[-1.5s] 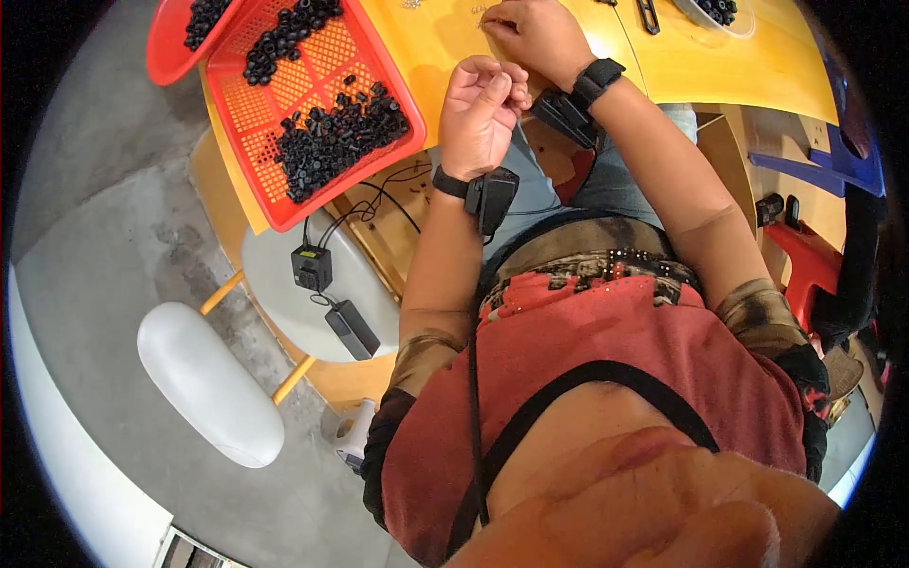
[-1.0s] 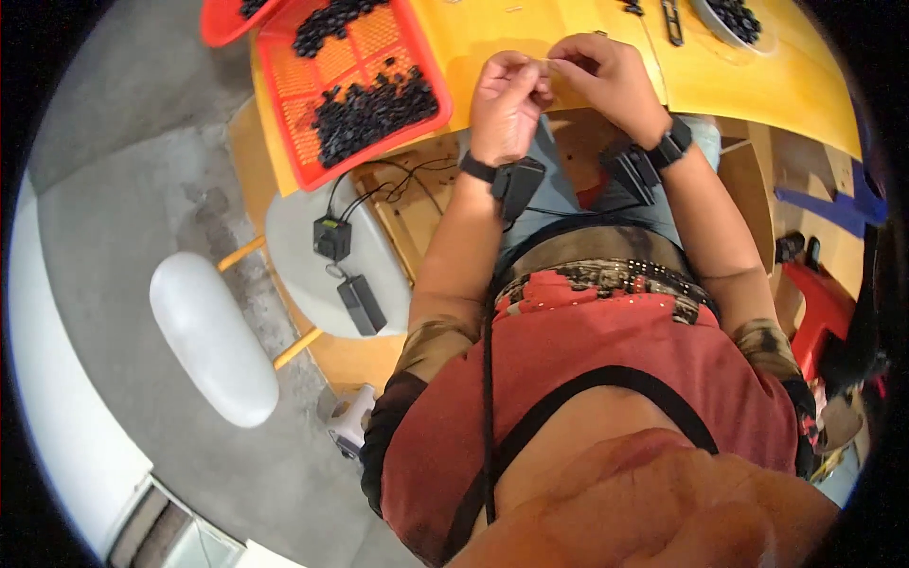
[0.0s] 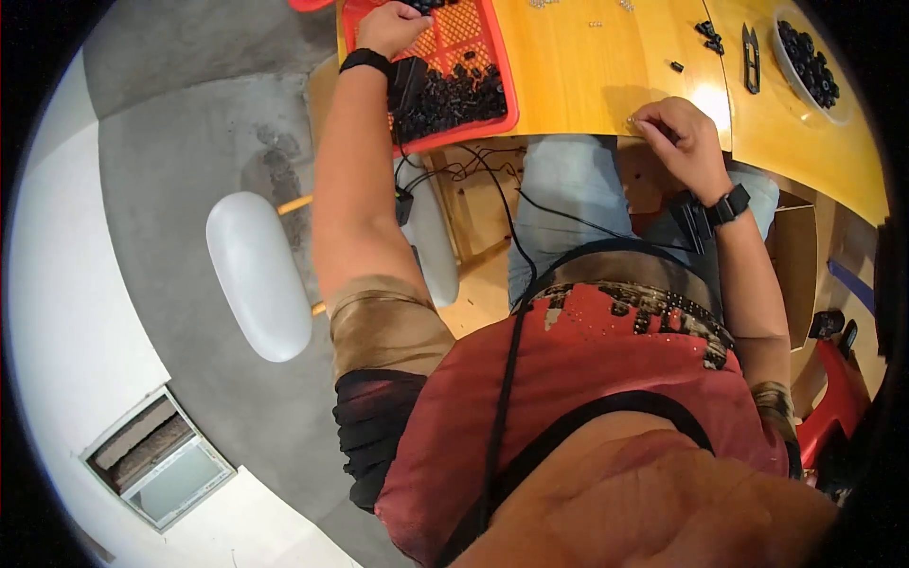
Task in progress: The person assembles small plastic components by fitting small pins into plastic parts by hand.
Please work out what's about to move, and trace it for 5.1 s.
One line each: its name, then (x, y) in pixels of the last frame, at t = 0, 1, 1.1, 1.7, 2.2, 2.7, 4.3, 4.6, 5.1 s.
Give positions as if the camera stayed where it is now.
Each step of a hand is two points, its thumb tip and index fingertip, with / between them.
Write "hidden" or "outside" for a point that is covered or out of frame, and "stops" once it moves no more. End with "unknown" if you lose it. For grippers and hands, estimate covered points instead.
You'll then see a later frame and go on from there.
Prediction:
round black plastic housing: hidden hidden hidden (428, 42) (588, 65) (608, 70) (627, 86) (619, 77) (614, 69)
small metal pin: (631, 122) (632, 115) (640, 117) (634, 110) (633, 89) (641, 86) (639, 93) hidden hidden
left hand: (426, 26)/(416, 24) (421, 45)/(412, 47) (431, 35)/(421, 39) (412, 34)/(420, 28) (557, 56)/(570, 48) (578, 66)/(596, 51) (618, 90)/(624, 71) (605, 75)/(618, 62) (592, 64)/(611, 60)
right hand: (641, 125)/(642, 117) (643, 119)/(644, 111) (647, 122)/(647, 115) (640, 112)/(640, 102) (639, 97)/(635, 95) (652, 95)/(650, 92) (648, 99)/(651, 90) (627, 121)/(632, 72) (631, 103)/(631, 48)

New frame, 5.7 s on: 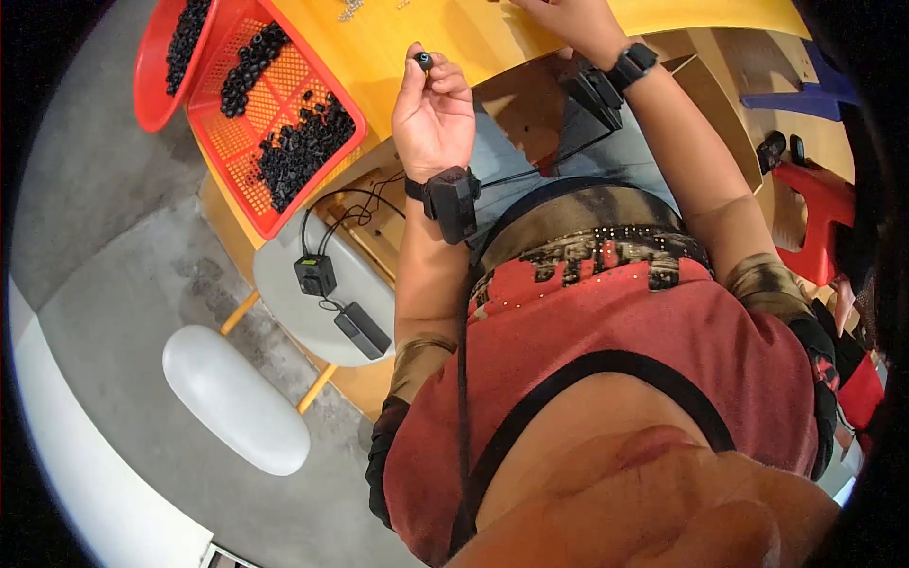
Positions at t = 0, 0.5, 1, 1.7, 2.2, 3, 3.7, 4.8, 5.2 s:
round black plastic housing: (423, 61) (432, 57) (442, 48) (468, 51) (464, 57) (481, 59) (489, 60) (485, 60) (493, 61)
small black plastic insert: hidden hidden (483, 19) (482, 46) (482, 58) (495, 57) (503, 56) (515, 52) (516, 60)
left hand: (400, 66)/(410, 53) (406, 61)/(418, 45) (418, 54)/(429, 38) (443, 52)/(457, 36) (444, 62)/(451, 43) (463, 65)/(468, 45) (482, 68)/(475, 45) (462, 63)/(469, 47) (467, 61)/(480, 46)
right hand: outside outside (486, 24)/(480, 19) (487, 47)/(473, 43) (488, 60)/(482, 44) (499, 58)/(493, 52) (520, 58)/(507, 46) (522, 63)/(522, 59) (524, 63)/(521, 58)

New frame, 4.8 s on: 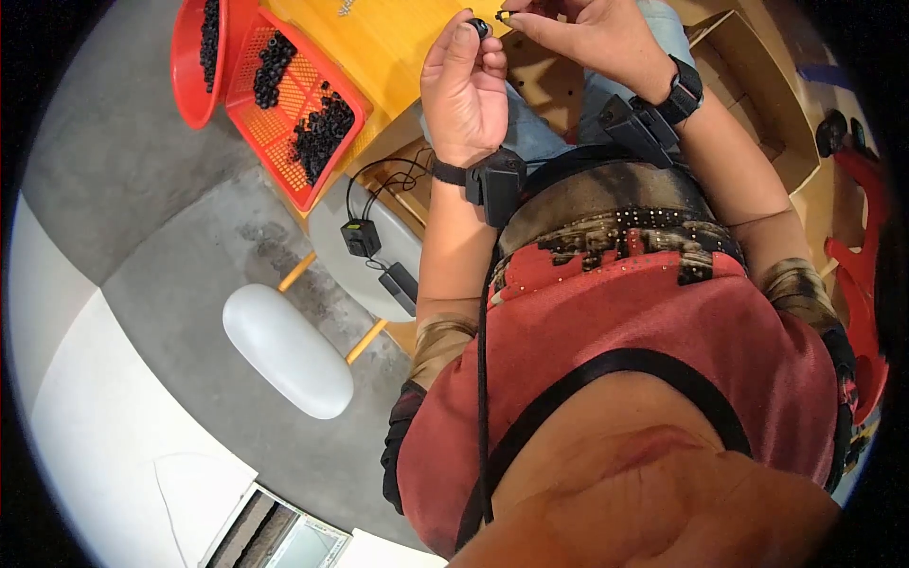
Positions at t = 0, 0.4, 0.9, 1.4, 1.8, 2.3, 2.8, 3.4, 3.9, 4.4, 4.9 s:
round black plastic housing: (477, 28) (488, 28) (492, 28) (487, 32) (484, 44) (501, 56) (506, 58) (474, 27) (489, 38) (497, 38) (498, 46)
small black plastic insert: (504, 16) (503, 25) (507, 27) (502, 30) (500, 48) hidden hidden hidden hidden hidden hidden
left hand: (451, 35)/(460, 17) (460, 32)/(473, 15) (466, 34)/(472, 17) (485, 39)/(467, 16) (486, 50)/(470, 27) (490, 60)/(464, 32) (493, 60)/(477, 32) (469, 42)/(449, 7) (482, 49)/(452, 14) (486, 46)/(469, 9) (467, 42)/(488, 18)
right hand: (514, 27)/(514, 22) (513, 26)/(510, 22) (512, 29)/(515, 24) (509, 37)/(512, 26) (508, 50)/(509, 38) (519, 75)/(479, 52) (524, 84)/(481, 77) (495, 51)/(455, 54) (508, 58)/(482, 43) (505, 69)/(485, 53) (502, 64)/(495, 49)

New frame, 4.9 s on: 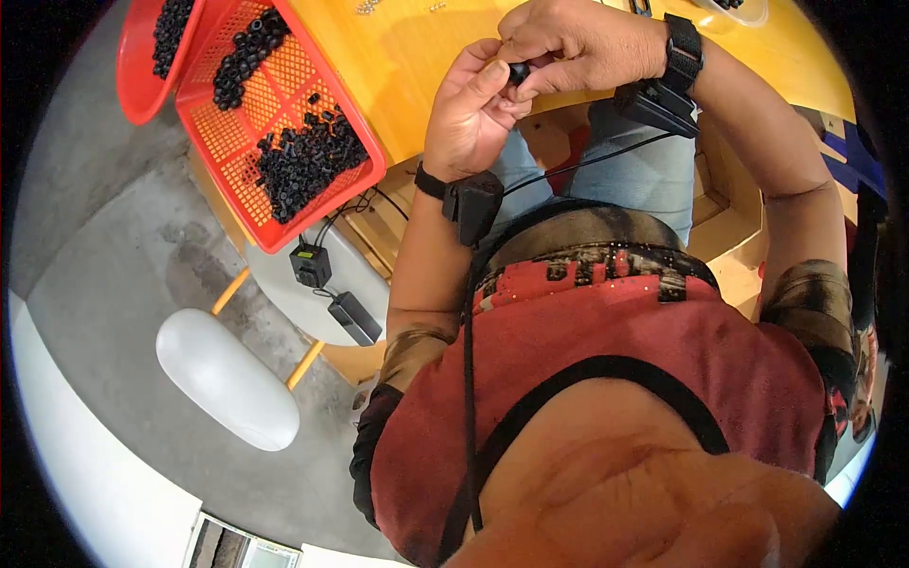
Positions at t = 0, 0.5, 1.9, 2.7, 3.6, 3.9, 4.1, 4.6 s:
round black plastic housing: (518, 72) (512, 75) (466, 38) (462, 36) (468, 47) (471, 44) (476, 48) outside
left hand: (486, 63)/(505, 40) (497, 67)/(488, 31) (442, 46)/(457, 35) (434, 40)/(457, 29) (429, 60)/(460, 31) (425, 43)/(462, 26) (438, 45)/(473, 33) (453, 30)/(486, 26)
right hand: (526, 94)/(517, 76) (521, 100)/(495, 76) (474, 53)/(462, 34) (469, 49)/(443, 20) (437, 65)/(428, 41) (482, 70)/(459, 25) (486, 69)/(464, 36) outside

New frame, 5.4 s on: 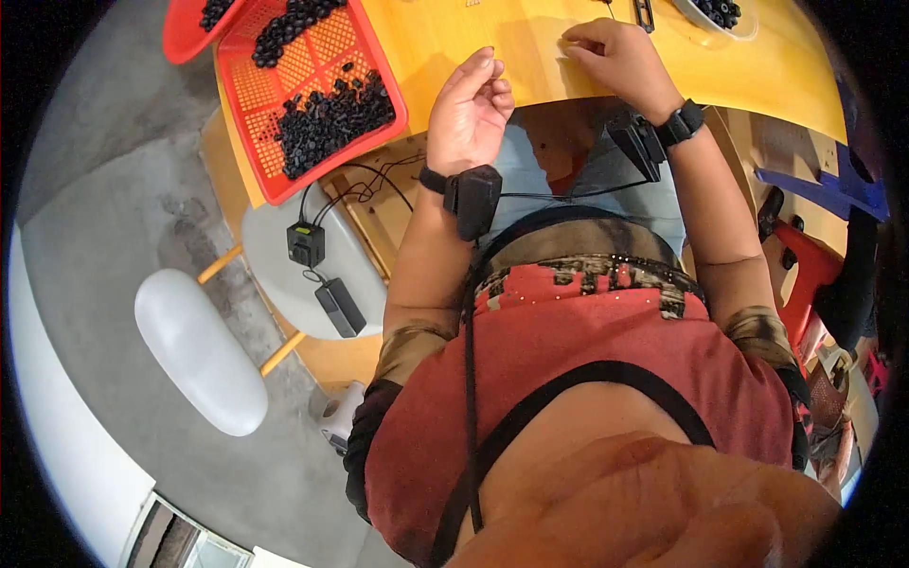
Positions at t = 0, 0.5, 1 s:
left hand: (483, 63)/(486, 53) (510, 77)/(518, 65) (502, 78)/(509, 64)
right hand: (567, 50)/(565, 35) (495, 2)/outside (533, 33)/(539, 29)

